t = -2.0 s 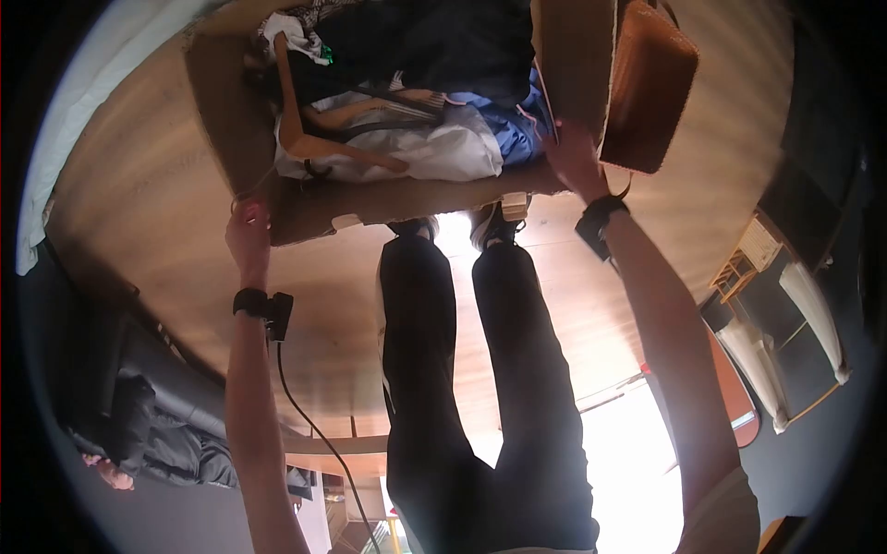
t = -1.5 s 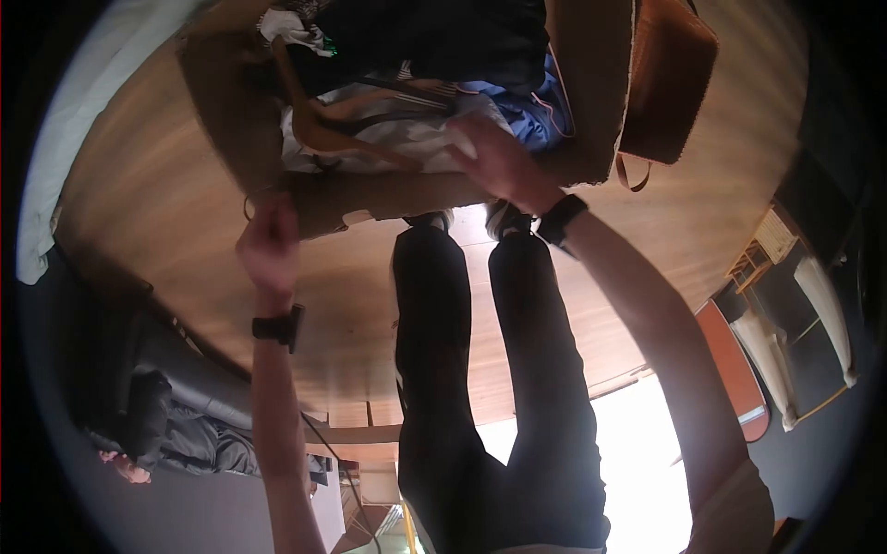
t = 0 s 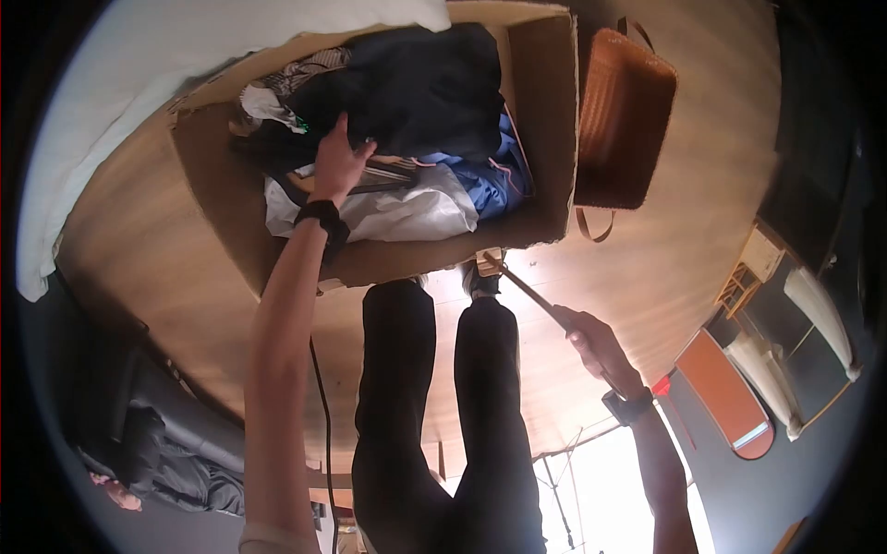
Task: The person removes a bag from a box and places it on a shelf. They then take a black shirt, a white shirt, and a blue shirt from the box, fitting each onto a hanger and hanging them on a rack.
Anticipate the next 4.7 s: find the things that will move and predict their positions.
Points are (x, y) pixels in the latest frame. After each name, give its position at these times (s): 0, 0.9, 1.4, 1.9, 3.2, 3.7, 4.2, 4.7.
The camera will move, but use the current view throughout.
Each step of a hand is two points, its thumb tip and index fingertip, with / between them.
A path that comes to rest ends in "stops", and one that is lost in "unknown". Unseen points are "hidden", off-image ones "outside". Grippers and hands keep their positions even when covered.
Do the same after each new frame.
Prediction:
wooden hanger with metal hook: (568, 321) (578, 393) outside hidden hidden hidden hidden hidden
right hand: (573, 330)/(560, 313) (511, 363)/(537, 309) unknown

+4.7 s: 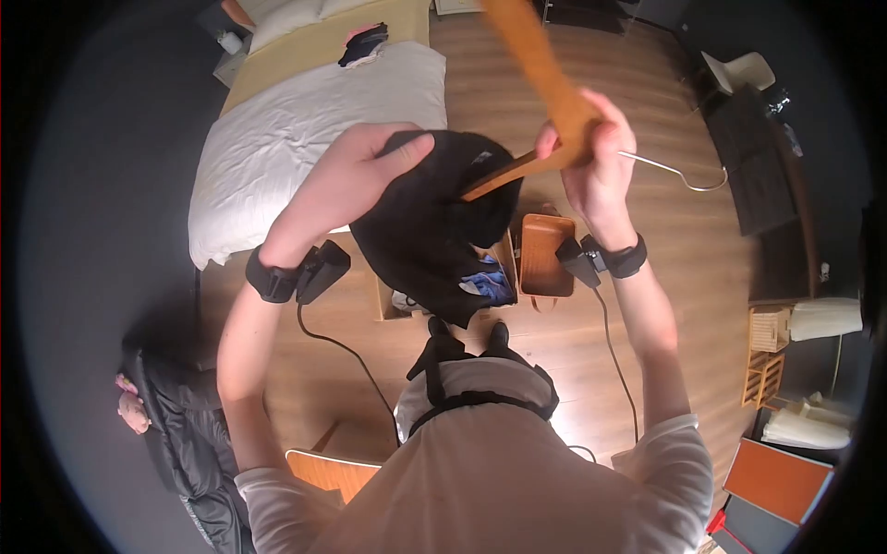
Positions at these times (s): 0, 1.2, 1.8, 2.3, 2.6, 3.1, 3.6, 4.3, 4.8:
black shirt: (427, 229) (493, 249) (542, 264) (498, 249) (482, 262) (468, 252) (423, 215) (400, 204) (460, 232)
wooden hanger with metal hook: (575, 136) (660, 200) (665, 216) (648, 213) (579, 210) (506, 163) (439, 140) (351, 121) (477, 170)
left hand: (433, 149)/(429, 152) (379, 146)/(383, 113) (437, 158)/(445, 141) (399, 148)/(418, 139) (410, 168)/(429, 158) (450, 184)/(463, 144) (427, 163)/(422, 134) (338, 147)/(346, 119) (457, 192)/(451, 166)
right hand: (615, 128)/(575, 84) (644, 202)/(639, 181) (654, 217)/(649, 196) (628, 205)/(624, 184) (553, 212)/(554, 197) (482, 163)/(495, 155) (531, 207)/(571, 118) (599, 182)/(602, 176) (594, 250)/(617, 191)

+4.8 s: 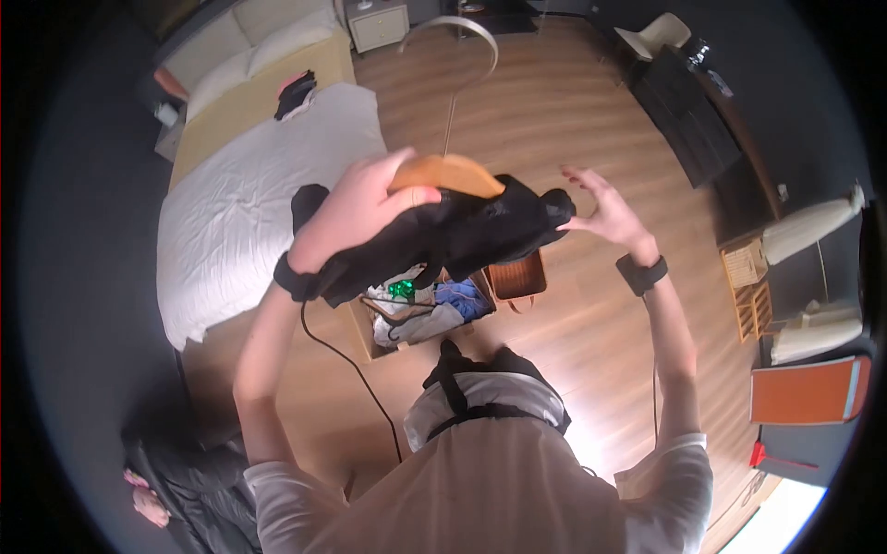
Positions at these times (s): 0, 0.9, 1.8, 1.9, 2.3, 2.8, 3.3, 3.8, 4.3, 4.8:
black shirt: (443, 233) (732, 289) (772, 246) (777, 247) (797, 270) (822, 284) (840, 269) (847, 260) (852, 253) (856, 247)
wooden hanger with metal hook: (446, 173) (765, 270) (804, 248) (808, 253) (823, 274) (836, 278) (849, 258) (855, 252) (859, 240) (862, 236)
left hand: (434, 195)/(422, 175) (758, 276)/(753, 260) (758, 208)/(757, 203) (765, 209)/(763, 204) (780, 226)/(779, 222) (817, 251)/(817, 247) (832, 242)/(833, 236) (834, 232)/(836, 223) (832, 227)/(833, 214) (830, 226)/(830, 214)
right hand: (562, 226)/(568, 169) (757, 287)/(754, 287) (801, 261)/(800, 264) (804, 265)/(803, 270) (819, 285)/(817, 290) (831, 287)/(829, 291) (846, 267)/(843, 264) (852, 255)/(851, 252) (855, 247)/(855, 243) (859, 241)/(859, 238)

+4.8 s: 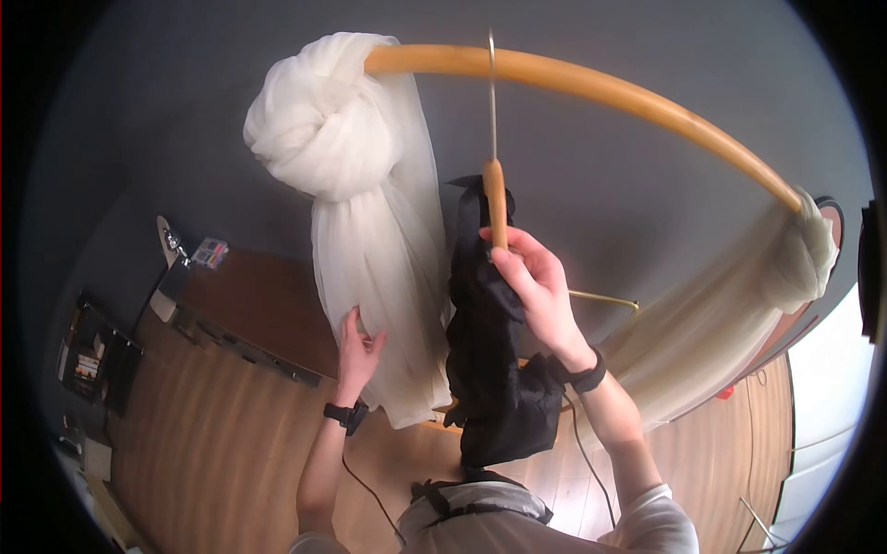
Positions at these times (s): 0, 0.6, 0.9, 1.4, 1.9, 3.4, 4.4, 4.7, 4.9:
black shirt: (488, 346) (460, 340) (467, 341) (487, 351) (455, 347) (408, 339) (424, 305) stops
wooden hanger with metal hook: (495, 194) (462, 192) (462, 192) (465, 202) (454, 202) (404, 187) (415, 187) stops
left hand: (383, 335)/(356, 307) (336, 348)/(333, 348) (316, 357)/(316, 354) (355, 371)/(341, 360) (369, 401)/(363, 407) (309, 469)/(308, 467) outside outside outside
right hand: (495, 254)/(485, 234) (464, 237)/(457, 222) (466, 238)/(458, 224) (471, 260)/(474, 231) (472, 267)/(471, 238) (367, 278)/(403, 220) (460, 380)/(465, 368) (503, 482)/(506, 472) (534, 503)/(537, 495)

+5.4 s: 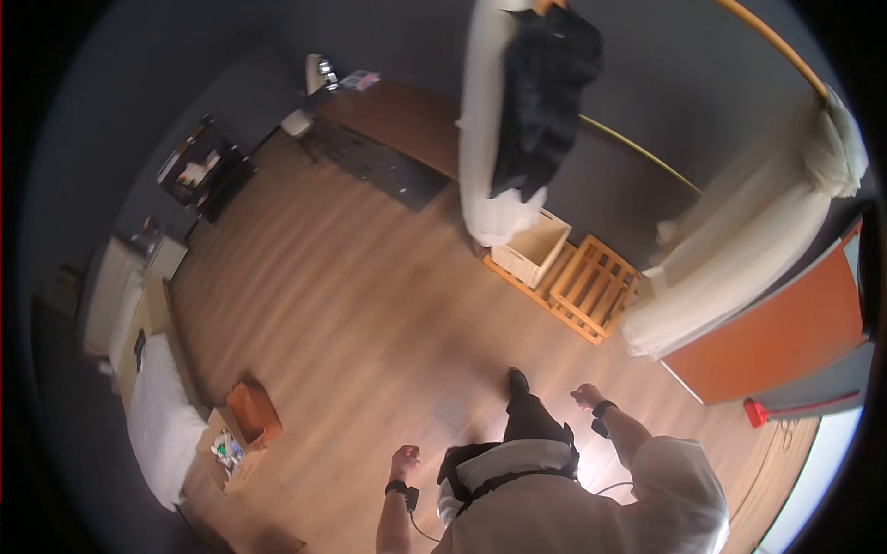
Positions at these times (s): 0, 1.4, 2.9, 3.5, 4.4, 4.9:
black plastic hanger: hidden (229, 467) (229, 467) (229, 467) (226, 468) (198, 457)
left hand: (415, 450)/(417, 451) outside (198, 475)/(200, 476) (222, 470)/(223, 469) (225, 474)/(225, 474) (196, 462)/(195, 461)
right hand: (570, 394)/(575, 400) (222, 488)/(226, 485) (206, 443)/(208, 441) (228, 459)/(229, 453) (221, 436)/(224, 435) (203, 460)/(198, 454)

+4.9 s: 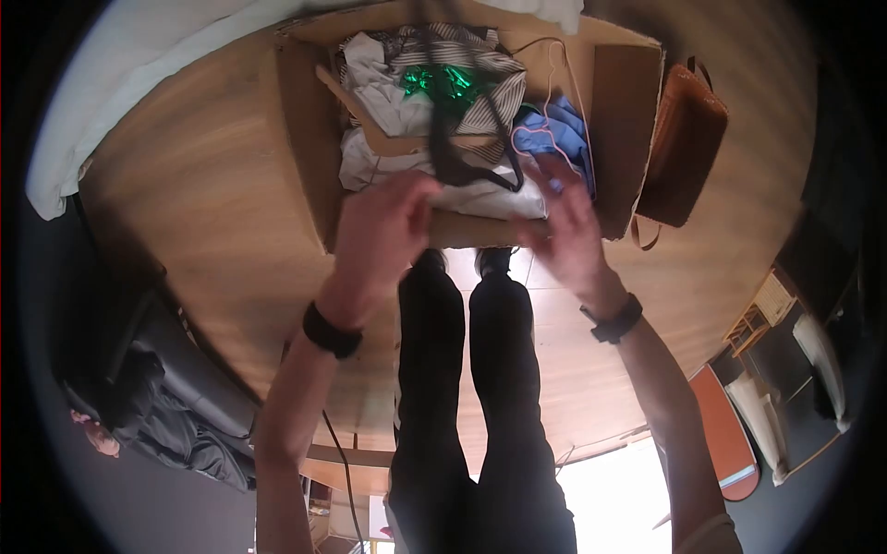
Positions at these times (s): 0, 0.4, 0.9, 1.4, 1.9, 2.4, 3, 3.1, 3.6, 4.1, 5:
black plastic hanger: (450, 159) (595, 222) (585, 257) (594, 285) (624, 287) (795, 501) hidden hidden hidden hidden hidden
white shirt: (464, 194) (464, 194) (464, 194) (472, 181) (507, 208) (620, 520) hidden hidden hidden hidden hidden
left hand: (422, 198)/(431, 190) (550, 281)/(569, 259) (447, 216)/(443, 207) (491, 205)/(491, 183) (517, 249)/(516, 245) outside unknown
right hand: (519, 219)/(521, 172) (558, 248)/(561, 224) (577, 259)/(577, 234) (585, 291)/(584, 269) (594, 300)/(618, 271) outside/(772, 526) unknown

